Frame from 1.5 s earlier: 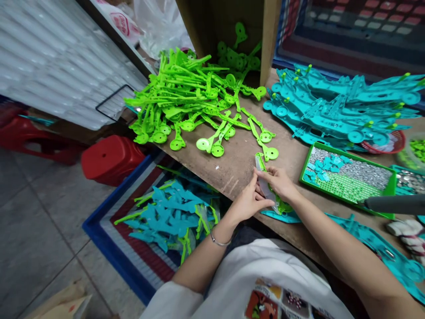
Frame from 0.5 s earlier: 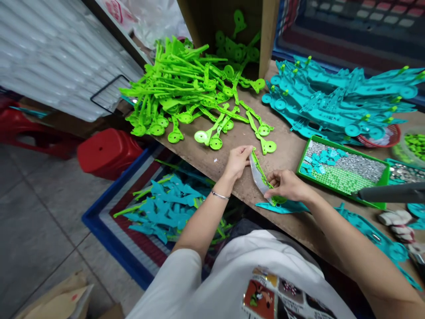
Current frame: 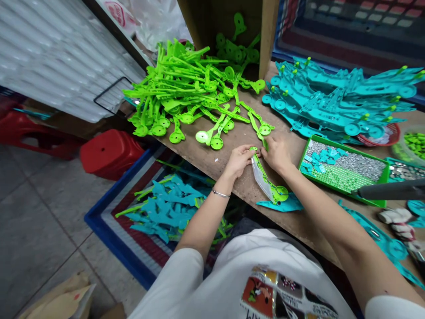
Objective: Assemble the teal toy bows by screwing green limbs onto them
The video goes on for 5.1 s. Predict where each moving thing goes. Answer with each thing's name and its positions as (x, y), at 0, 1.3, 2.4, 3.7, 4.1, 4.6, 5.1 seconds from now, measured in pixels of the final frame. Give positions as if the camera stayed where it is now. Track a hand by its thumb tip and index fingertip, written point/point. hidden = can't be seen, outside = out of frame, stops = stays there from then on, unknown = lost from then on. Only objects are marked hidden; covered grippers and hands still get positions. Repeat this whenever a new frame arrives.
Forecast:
translucent plastic blade: (261, 179) (257, 176) (259, 176) (278, 180) (286, 183) (281, 177) (281, 177)
green limb cover half: (261, 136) (260, 169) (266, 176) (282, 181) (288, 184) (285, 180) (285, 180)
gray electric screwdriver: (392, 191) (392, 191) (392, 191) (392, 191) (424, 185) (412, 174) (405, 168)
left hand: (258, 149)/(255, 147) (251, 144)/(254, 147) (271, 179)/(265, 172) (303, 208)/(296, 196) (299, 206)/(292, 209) (297, 227)/(295, 198) (305, 223)/(307, 193)
right hand: (265, 147)/(265, 140) (265, 183)/(262, 172) (258, 172)/(259, 171) (299, 199)/(296, 197) (380, 182)/(414, 174) (371, 161)/(369, 161) (363, 160)/(369, 158)

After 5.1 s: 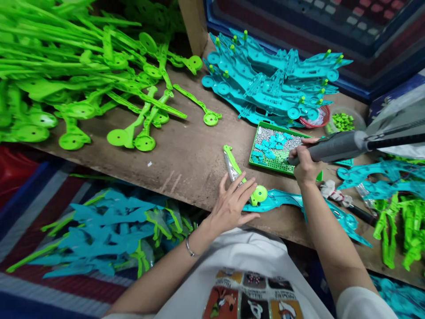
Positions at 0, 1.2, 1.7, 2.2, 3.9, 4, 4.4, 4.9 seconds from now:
gray electric screwdriver: (330, 148) (349, 170) (317, 188) (293, 202) (279, 164) (269, 159) (311, 155) (313, 148)
left hand: (260, 215)/(259, 185) (263, 214)/(260, 187) (261, 212)/(259, 188) (259, 209)/(259, 186) (263, 207)/(269, 195) (263, 207)/(268, 196) (261, 207)/(269, 193) (260, 206)/(269, 192)
right hand: (300, 145)/(305, 143) (305, 163)/(312, 156) unknown

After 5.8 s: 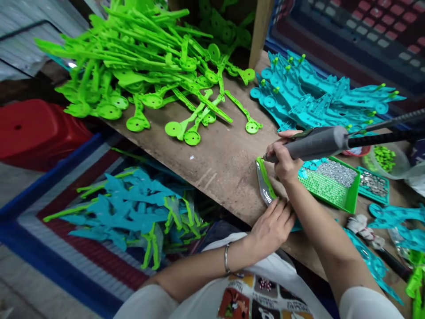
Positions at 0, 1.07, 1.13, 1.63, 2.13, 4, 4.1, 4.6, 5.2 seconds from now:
gray electric screwdriver: (312, 144) (392, 163) (424, 175) outside outside stops
green limb inner half: hidden hidden hidden hidden hidden outside outside (385, 233) (371, 257)
left hand: (290, 225)/(297, 211) (284, 222)/(295, 210) (278, 220)/(291, 208) (245, 201)/(262, 191) (287, 228)/(303, 223) (333, 262)/(341, 259) (332, 265)/(340, 269) (323, 268)/(322, 268) (322, 298)/(313, 290)
right hand: (275, 143)/(279, 136) (306, 156)/(315, 138) (326, 165)/(339, 144) (358, 190)/(377, 174) outside outside outside (379, 240)/(374, 237) (362, 259)/(354, 247)

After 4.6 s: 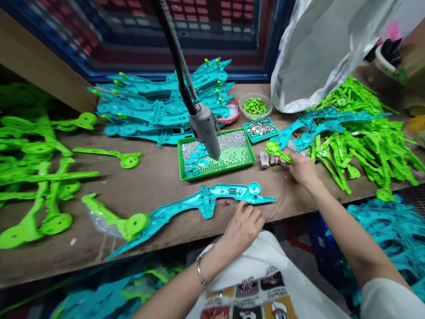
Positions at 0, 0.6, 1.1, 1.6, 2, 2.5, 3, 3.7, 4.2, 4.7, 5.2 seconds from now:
teal bow body with wires: (205, 200) (205, 200) (205, 200) (205, 200) (205, 200) (205, 200) (205, 200) (205, 200) (205, 200) (205, 200) (182, 207)
green limb inner half: (284, 157) (267, 186) (268, 186) (265, 190) (266, 191) (258, 186) (258, 186) (258, 186) (258, 186) (258, 186) (256, 193)
left hand: (261, 219)/(263, 219) (255, 246)/(252, 245) (253, 207)/(254, 182) (249, 215)/(254, 188) (248, 214)/(256, 198) (239, 211)/(246, 202) (263, 302)/(278, 280) (252, 177)/(252, 177) (254, 178)/(254, 178) (250, 183)/(247, 171) (249, 205)/(251, 200)
right hand: (291, 163)/(289, 163) (277, 189)/(270, 185) (276, 185)/(271, 186) (270, 188)/(266, 190) (269, 188)/(264, 191) (292, 214)/(284, 212) (265, 181)/(269, 178) (256, 187)/(256, 186) (253, 191)/(249, 186) (253, 181)/(256, 171) (256, 189)/(251, 178)

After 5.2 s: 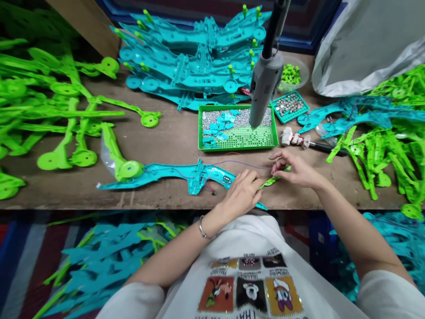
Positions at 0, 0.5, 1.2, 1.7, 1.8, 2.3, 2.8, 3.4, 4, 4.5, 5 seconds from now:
left hand: (262, 189)/(265, 184) (260, 189)/(260, 187) (267, 199)/(270, 187) (261, 193)/(269, 185) (261, 194)/(269, 184) (257, 192)/(261, 186) (265, 188)/(266, 186) (261, 191)/(269, 182) (266, 192)/(269, 190) stops
right hand: (274, 175)/(271, 162) (270, 179)/(266, 168) (270, 181)/(266, 170) (274, 178)/(266, 170) (272, 181)/(265, 171) (274, 188)/(268, 187) (278, 186)/(277, 185) (277, 179)/(278, 181) (286, 173)/(283, 174) (287, 174)/(285, 169) (289, 172)/(287, 171)

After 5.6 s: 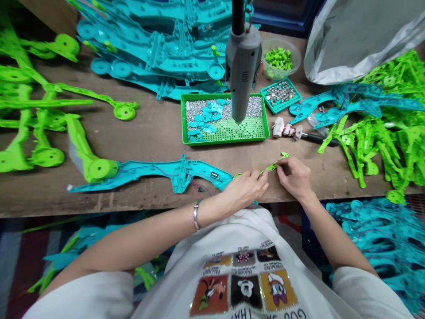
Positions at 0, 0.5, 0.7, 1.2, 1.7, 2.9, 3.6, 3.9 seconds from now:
left hand: (259, 186)/(261, 185) (259, 186)/(260, 185) (258, 186)/(261, 186) (265, 215)/(253, 193) (252, 183)/(253, 181) (242, 177)/(241, 183) (238, 181)/(238, 180) (231, 178)/(231, 181)
right hand: (280, 165)/(278, 166) (279, 168)/(278, 165) (279, 173)/(273, 167) (276, 171)/(270, 170) (260, 176)/(256, 179) (257, 176)/(256, 178) (251, 177)/(254, 178) (251, 177)/(242, 180)

